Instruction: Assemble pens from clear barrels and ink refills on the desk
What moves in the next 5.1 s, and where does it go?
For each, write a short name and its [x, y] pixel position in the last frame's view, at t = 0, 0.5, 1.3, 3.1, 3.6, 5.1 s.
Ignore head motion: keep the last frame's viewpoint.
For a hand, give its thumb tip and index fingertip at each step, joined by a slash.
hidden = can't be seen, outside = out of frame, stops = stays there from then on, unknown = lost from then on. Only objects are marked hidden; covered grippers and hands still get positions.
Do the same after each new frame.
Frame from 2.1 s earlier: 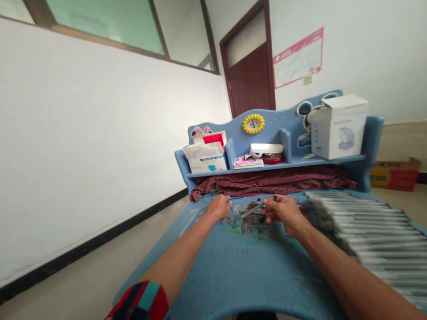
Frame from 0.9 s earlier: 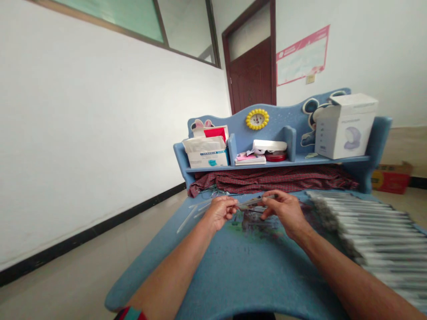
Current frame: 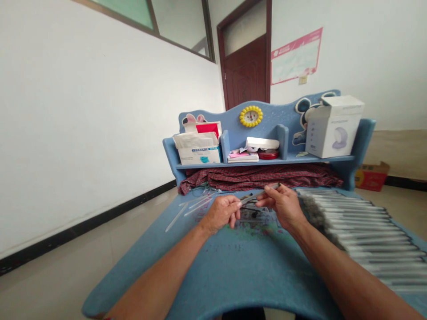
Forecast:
left hand: [242, 204]/[242, 212] [241, 198]/[237, 207] [244, 200]/[236, 213] [194, 208]/[198, 205] [199, 209]/[202, 207] [220, 208]/[225, 206]
right hand: [264, 186]/[267, 190] [263, 183]/[264, 189] [259, 201]/[255, 203] [288, 227]/[285, 229] [263, 215]/[261, 216] [254, 192]/[254, 192]

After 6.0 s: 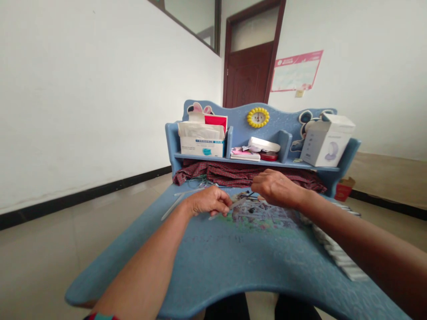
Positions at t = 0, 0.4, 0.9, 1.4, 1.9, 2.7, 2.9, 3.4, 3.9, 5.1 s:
clear pen barrel: [228, 206] [228, 210] [233, 202] [232, 193] [232, 200] [243, 211] stops
thin black ink refill: hidden hidden hidden hidden [248, 197] [259, 196] stops
left hand: [229, 212]/[232, 212] [229, 214]/[232, 216] [233, 208]/[236, 207] [233, 196]/[236, 196] [234, 203]/[236, 204] [244, 217]/[245, 217] stops
right hand: [259, 193]/[260, 196] [261, 194]/[261, 199] [253, 185]/[252, 186] [260, 206]/[257, 209] [256, 208]/[253, 210] [268, 198]/[264, 195] [267, 198]/[264, 196] [265, 197]/[262, 199] [265, 197]/[263, 199] [263, 199]/[264, 205]

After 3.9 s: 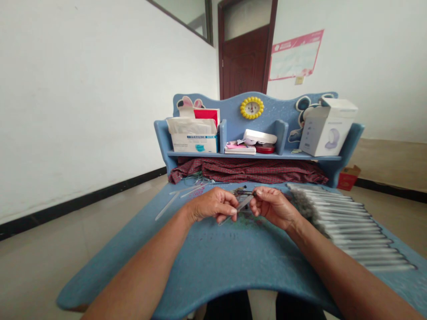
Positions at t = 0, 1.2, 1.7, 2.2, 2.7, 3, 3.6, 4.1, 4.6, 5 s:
clear pen barrel: [236, 210] [233, 210] [232, 213] stops
left hand: [238, 214]/[239, 215] [236, 214]/[237, 214] [234, 218]/[235, 218] stops
right hand: [257, 193]/[255, 195] [255, 195]/[256, 201] [250, 204]/[255, 208] [249, 203]/[253, 207] [248, 201]/[254, 212] [250, 208]/[252, 212] [251, 209]/[250, 212] [251, 209]/[253, 214] [248, 206]/[258, 223] [249, 208]/[254, 216]

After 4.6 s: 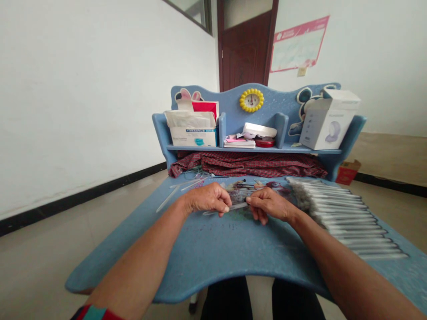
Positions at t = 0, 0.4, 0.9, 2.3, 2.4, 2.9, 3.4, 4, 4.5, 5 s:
clear pen barrel: [228, 208] [228, 206] [228, 207] [231, 204] [231, 204] [233, 202] [235, 202] [236, 198] [236, 194] [235, 200]
left hand: [229, 213]/[231, 212] [230, 211]/[231, 211] [230, 211]/[231, 212] [233, 209]/[234, 208] [234, 209]/[234, 207] [236, 207]/[237, 206] [237, 209]/[236, 208] [241, 201]/[238, 207] [238, 199]/[237, 206] [239, 205]/[233, 213]
right hand: [245, 198]/[255, 214] [246, 201]/[252, 208] [246, 199]/[254, 210] [247, 194]/[254, 205] [248, 190]/[256, 206] [249, 191]/[258, 205] [248, 190]/[256, 204] [252, 192]/[255, 200] [250, 191]/[255, 202] [251, 194]/[255, 205]

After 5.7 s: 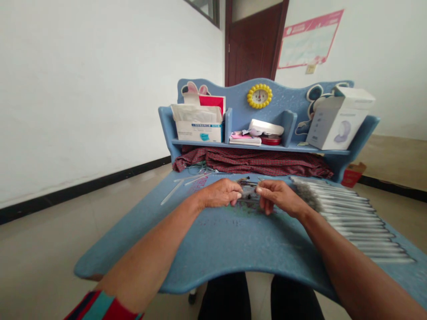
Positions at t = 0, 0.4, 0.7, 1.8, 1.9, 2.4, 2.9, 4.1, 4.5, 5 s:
clear pen barrel: [239, 196] [240, 196] [240, 195] [242, 192] [242, 192] [243, 191] [242, 189] [239, 191] [217, 167] [198, 167]
left hand: [242, 198]/[238, 206] [243, 200]/[239, 207] [242, 200]/[240, 207] [244, 196]/[243, 201] [244, 197]/[244, 200] [244, 195]/[245, 197] [244, 192]/[244, 194] [241, 197]/[241, 198] [220, 176]/[220, 173] [203, 175]/[202, 176]
right hand: [256, 191]/[257, 197] [255, 190]/[262, 200] [257, 186]/[258, 198] [255, 185]/[261, 198] [257, 184]/[261, 198] [257, 184]/[262, 195] [258, 182]/[261, 193] [258, 184]/[262, 190] [255, 195]/[256, 196] [258, 198]/[258, 201]

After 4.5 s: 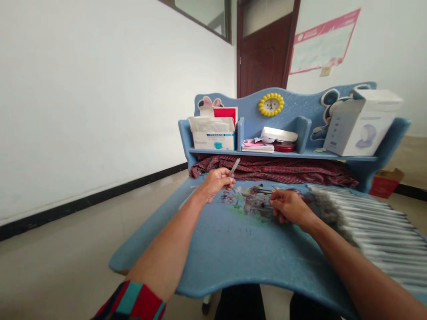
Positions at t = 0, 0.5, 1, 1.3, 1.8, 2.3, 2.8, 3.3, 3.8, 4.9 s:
clear pen barrel: [231, 173] [213, 173] [222, 177] [224, 175] [222, 171] [224, 173] [244, 190] [248, 193] [248, 193] [250, 198]
left hand: [234, 182]/[234, 180] [217, 180]/[217, 182] [226, 183]/[224, 187] [227, 182]/[223, 187] [228, 172]/[223, 183] [227, 173]/[225, 186] [248, 189]/[240, 203] [252, 193]/[242, 208] [253, 194]/[242, 208] [254, 198]/[246, 210]

